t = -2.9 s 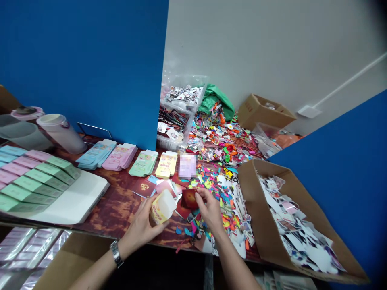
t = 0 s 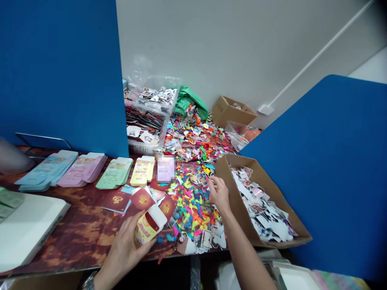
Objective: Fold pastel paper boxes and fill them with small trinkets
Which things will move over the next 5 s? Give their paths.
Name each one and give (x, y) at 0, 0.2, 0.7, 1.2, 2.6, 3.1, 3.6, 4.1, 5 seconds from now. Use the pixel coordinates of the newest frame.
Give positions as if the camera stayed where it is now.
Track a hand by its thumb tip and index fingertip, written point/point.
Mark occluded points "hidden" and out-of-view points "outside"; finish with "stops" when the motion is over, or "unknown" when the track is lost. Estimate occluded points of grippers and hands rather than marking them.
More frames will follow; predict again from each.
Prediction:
yellow paper box: (148, 226) (147, 227) (154, 224) (159, 215) (157, 210) (149, 209) (142, 207) (141, 217) (138, 217)
dark red mini booklet: (152, 222) (151, 222) (157, 219) hidden (160, 205) (152, 204) (144, 203) hidden hidden
small white sticker: (210, 180) (202, 186) (193, 192) (168, 209) hidden hidden hidden hidden hidden
small pink trinket: hidden hidden hidden hidden (190, 154) (176, 157) (149, 188) hidden hidden
left hand: (151, 235)/(146, 212) (151, 235)/(145, 213) (155, 233)/(151, 210) (155, 224)/(155, 201) (157, 217)/(153, 196) (151, 216)/(144, 197) (144, 217)/(134, 195) (143, 226)/(140, 204) (140, 225)/(130, 198)
right hand: (210, 180)/(207, 179) (204, 187)/(202, 189) (191, 198)/(190, 200) (172, 212)/(172, 214) (190, 154)/(190, 157) (177, 157)/(179, 161) (154, 195)/(152, 190) (150, 210)/(145, 200) (146, 214)/(135, 210)

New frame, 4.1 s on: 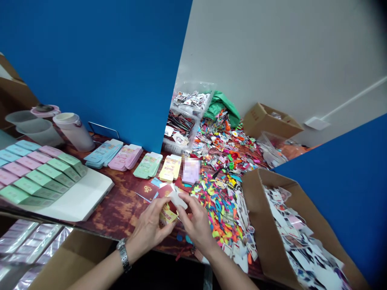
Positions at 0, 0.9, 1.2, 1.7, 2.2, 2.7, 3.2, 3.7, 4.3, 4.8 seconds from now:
yellow paper box: (171, 210) (169, 210) (169, 208) (125, 197) (104, 202) stops
yellow paper box: (171, 167) (171, 167) (171, 167) (169, 168) (169, 167) (164, 189) (168, 201) (166, 200) (158, 217) (160, 211)
left hand: (170, 220)/(171, 199) (168, 218)/(164, 191) (167, 216)/(163, 190) (125, 204)/(120, 183) (151, 196)/(140, 173) (167, 198)/(158, 177) (166, 210)/(167, 191) (167, 208)/(159, 182) (167, 221)/(156, 190) (169, 221)/(162, 196)
right hand: (180, 206)/(177, 196) (178, 210)/(169, 203) (178, 215)/(174, 201) (171, 174)/(173, 159) (175, 160)/(173, 153) (171, 193)/(171, 182) (178, 193)/(172, 189) (173, 205)/(167, 190) (172, 203)/(169, 196) (192, 209)/(195, 196)

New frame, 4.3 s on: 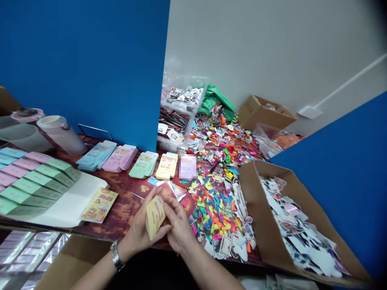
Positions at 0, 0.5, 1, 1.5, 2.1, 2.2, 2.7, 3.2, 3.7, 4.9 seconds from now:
yellow paper box: (155, 216) (158, 209) (161, 209) (158, 207) (161, 211) (166, 212) (171, 213) (171, 212) (175, 214) (178, 211)
dark red mini booklet: (188, 205) (184, 208) (186, 207) (187, 197) (171, 205) (171, 207) (172, 210) (172, 210) (175, 211) hidden
yellow and black sticker: hidden hidden hidden hidden hidden hidden (218, 178) (208, 195) (213, 192) (187, 204)
left hand: (164, 219)/(151, 189) (167, 219)/(159, 195) (165, 219)/(159, 196) (162, 217)/(156, 196) (167, 217)/(162, 201) (168, 218)/(164, 201) (171, 221)/(166, 202) (172, 221)/(167, 202) (174, 222)/(170, 203) (178, 217)/(175, 199)
right hand: (168, 201)/(165, 194) (190, 205)/(192, 192) (190, 202)/(192, 192) (196, 190)/(195, 191) (182, 203)/(176, 201) (178, 206)/(172, 204) (219, 180)/(217, 175) (216, 196)/(210, 189) (212, 192)/(214, 196) (187, 205)/(183, 203)

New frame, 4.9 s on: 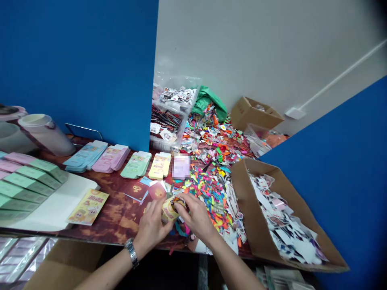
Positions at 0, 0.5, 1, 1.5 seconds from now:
yellow paper box: (170, 209) (172, 211) (168, 215) (153, 212)
left hand: (170, 216)/(167, 198) (174, 218)/(170, 200) (170, 221)/(167, 200) (157, 218)/(155, 198)
right hand: (178, 203)/(175, 201) (187, 200)/(183, 198) (183, 212)/(181, 201) (161, 207)/(156, 205)

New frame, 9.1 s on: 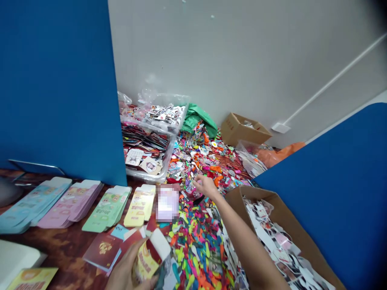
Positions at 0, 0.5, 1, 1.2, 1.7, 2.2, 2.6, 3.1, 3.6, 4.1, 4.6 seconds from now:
yellow paper box: (149, 258) (141, 252) (128, 277) (120, 288) (112, 289) outside outside outside stops
yellow paper box: (140, 205) (140, 205) (140, 205) (140, 205) (140, 205) (138, 208) (139, 206) (130, 230) (137, 241) (131, 246) (134, 240)
left hand: (150, 272)/(148, 239) (153, 256)/(149, 227) (146, 265)/(141, 231) (142, 270)/(137, 241) (138, 267)/(125, 232) outside/(83, 256) outside/(59, 258) (134, 240)/(123, 218) (132, 259)/(129, 236) (129, 258)/(118, 226) (129, 255)/(116, 223)
right hand: (194, 182)/(194, 183) (150, 232)/(147, 230) (157, 249)/(153, 233) (152, 258)/(139, 253) (143, 266)/(128, 255) (139, 219)/(138, 202) (139, 210)/(140, 189) (127, 237)/(126, 219) (143, 235)/(138, 224) (130, 257)/(119, 238) (129, 260)/(138, 224)

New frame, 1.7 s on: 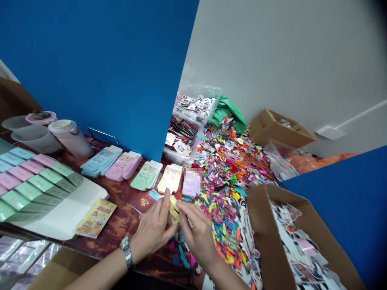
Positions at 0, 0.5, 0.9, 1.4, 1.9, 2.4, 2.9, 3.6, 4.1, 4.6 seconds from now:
yellow paper box: (174, 211) (140, 216) (116, 214) (112, 220) stops
yellow paper box: (170, 178) (169, 180) (168, 180) (166, 192) (171, 201) (167, 203) (169, 200) (167, 205) (178, 188) (146, 197)
left hand: (174, 217)/(168, 189) (140, 223)/(140, 197) (125, 217)/(123, 196) (171, 199)/(164, 181) (170, 211)/(169, 194) (166, 210)/(163, 184) (167, 207)/(163, 181) (166, 209)/(162, 185) (168, 215)/(154, 175) (156, 203)/(147, 180)
right hand: (182, 214)/(174, 203) (172, 187)/(172, 174) (170, 182)/(171, 166) (172, 191)/(171, 179) (182, 194)/(177, 186) (172, 206)/(165, 191) (169, 209)/(176, 187) (176, 208)/(169, 198) (188, 190)/(186, 185) (157, 236)/(161, 212)

